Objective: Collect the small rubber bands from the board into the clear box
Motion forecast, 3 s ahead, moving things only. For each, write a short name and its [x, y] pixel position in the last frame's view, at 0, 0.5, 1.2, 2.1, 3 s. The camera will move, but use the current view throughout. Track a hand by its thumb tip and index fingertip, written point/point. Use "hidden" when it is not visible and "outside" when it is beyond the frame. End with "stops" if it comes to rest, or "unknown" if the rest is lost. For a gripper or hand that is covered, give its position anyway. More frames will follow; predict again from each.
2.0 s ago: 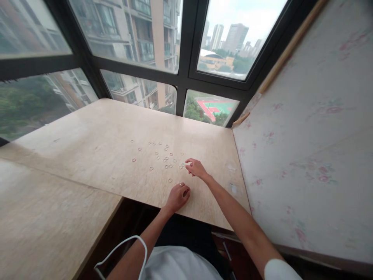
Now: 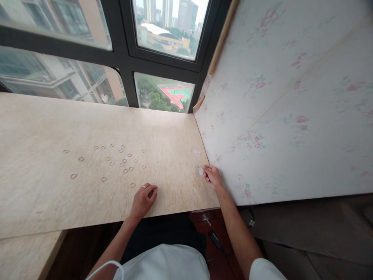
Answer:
small brown rubber band: [131, 169] [131, 169] [131, 169] [130, 170] [144, 161]
left hand: [156, 190]/[157, 189] [156, 190]/[157, 190] [116, 172]/[118, 170] [130, 172]/[130, 174] [143, 160]/[145, 165]
right hand: [203, 167]/[203, 168] [193, 175]/[192, 173] [180, 191]/[179, 189] stops

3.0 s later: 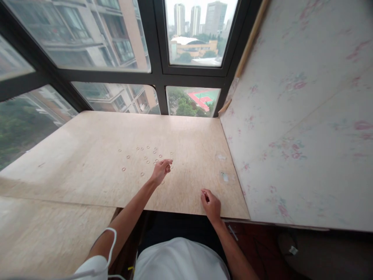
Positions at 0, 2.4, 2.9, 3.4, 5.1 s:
small green rubber band: [165, 162] [165, 162] [165, 162] [165, 162] [184, 175]
right hand: [203, 193]/[201, 191] [70, 262]/[67, 271] [124, 205]/[121, 210] [149, 180]/[144, 178] [183, 175]/[183, 177]

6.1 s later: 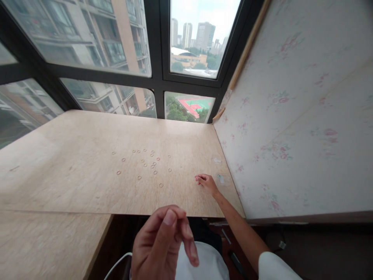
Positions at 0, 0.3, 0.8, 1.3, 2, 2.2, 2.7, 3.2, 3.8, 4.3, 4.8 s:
small green rubber band: [196, 177] [197, 177] [220, 171] [223, 172] hidden hidden hidden hidden hidden hidden hidden
small gray-green rubber band: [114, 152] [114, 152] [114, 152] [114, 152] [114, 152] [114, 152] [114, 152] [113, 154] [120, 155] [167, 160] [215, 171]
left hand: [171, 220]/[182, 219] [173, 207]/[186, 200] [192, 200]/[192, 199] [183, 200]/[183, 199] [132, 171]/[132, 170] [120, 167]/[121, 166] [109, 158]/[112, 156] [112, 156]/[114, 158] [119, 154]/[122, 158] [161, 161]/[160, 163] [215, 171]/[215, 172]
right hand: [197, 178]/[196, 179] [198, 177]/[196, 179] [220, 171]/[217, 172] [225, 174]/[221, 171] [194, 193]/[191, 190] [192, 192]/[191, 191] [192, 192]/[192, 190] [192, 192]/[193, 189] [193, 191]/[193, 189] [194, 190]/[192, 188] [197, 191]/[193, 192]

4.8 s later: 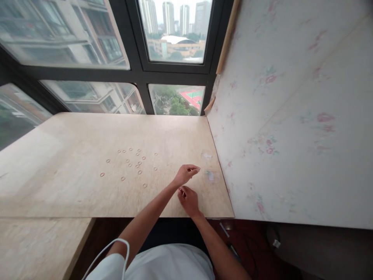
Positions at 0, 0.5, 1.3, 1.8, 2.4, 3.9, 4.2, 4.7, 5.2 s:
small gray-green rubber band: [199, 170] [209, 171] hidden hidden hidden hidden hidden hidden hidden
small gray rubber band: [139, 151] [139, 151] [139, 151] [139, 151] [141, 151] [144, 149] [162, 156] [211, 177] [209, 176]
left hand: [199, 170]/[200, 170] [208, 171]/[210, 170] [160, 179]/[164, 175] [155, 191]/[161, 184] [154, 194]/[158, 183] [154, 193]/[159, 185] [154, 190]/[159, 185] stops
right hand: [181, 191]/[178, 192] [182, 194]/[180, 196] [179, 191]/[176, 190] [155, 168]/[156, 165] [138, 150]/[141, 148] [142, 148]/[145, 150] [160, 156]/[164, 157] [211, 177]/[213, 178] [209, 175]/[210, 176]

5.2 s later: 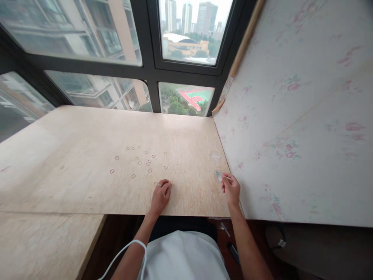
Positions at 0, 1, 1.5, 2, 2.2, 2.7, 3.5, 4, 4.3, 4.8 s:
small dark rubber band: [117, 158] [117, 158] [119, 158] [135, 156] [148, 154] [191, 164] [219, 174] hidden hidden hidden
left hand: [169, 187]/[173, 185] [112, 162]/[114, 159] [120, 159]/[119, 160] [136, 156]/[136, 159] [147, 155]/[147, 156] [190, 165]/[188, 165] [212, 176]/[214, 175] [186, 192]/[189, 192] [185, 192]/[188, 191] [182, 188]/[186, 187]
right hand: [223, 176]/[223, 176] [199, 184]/[199, 186] [199, 184]/[200, 186] [199, 183]/[199, 186] [199, 183]/[199, 185] [200, 184]/[198, 186] [201, 188]/[199, 191] [190, 174]/[188, 174] [170, 164]/[168, 161] [164, 160]/[160, 156]

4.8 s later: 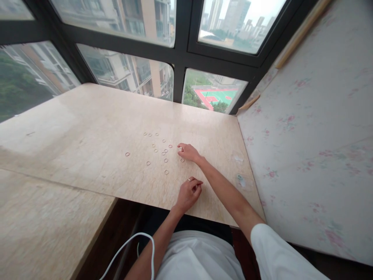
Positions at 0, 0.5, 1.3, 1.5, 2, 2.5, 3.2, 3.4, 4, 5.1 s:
small red rubber band: [170, 146] [170, 146] [177, 152] [192, 153] [249, 175] [243, 182] hidden hidden hidden hidden
small gray rubber band: [166, 151] [166, 151] [166, 151] [166, 151] [166, 151] [166, 151] [166, 151] [166, 151] [165, 150] [214, 155]
left hand: [199, 186]/[204, 185] [197, 183]/[201, 182] [197, 182]/[201, 182] [197, 182]/[201, 182] [198, 182]/[201, 181] [199, 183]/[202, 182] [200, 185]/[202, 185] [183, 170]/[185, 168] [166, 150]/[165, 152] [216, 154]/[212, 159]
right hand: [181, 152]/[177, 148] [171, 147]/[170, 144] [176, 154]/[177, 154] [192, 152]/[192, 154] [249, 174]/[248, 175] [245, 184]/[243, 185] [236, 193]/[232, 189] [224, 195]/[220, 190] [226, 192]/[222, 188] [227, 191]/[222, 189]

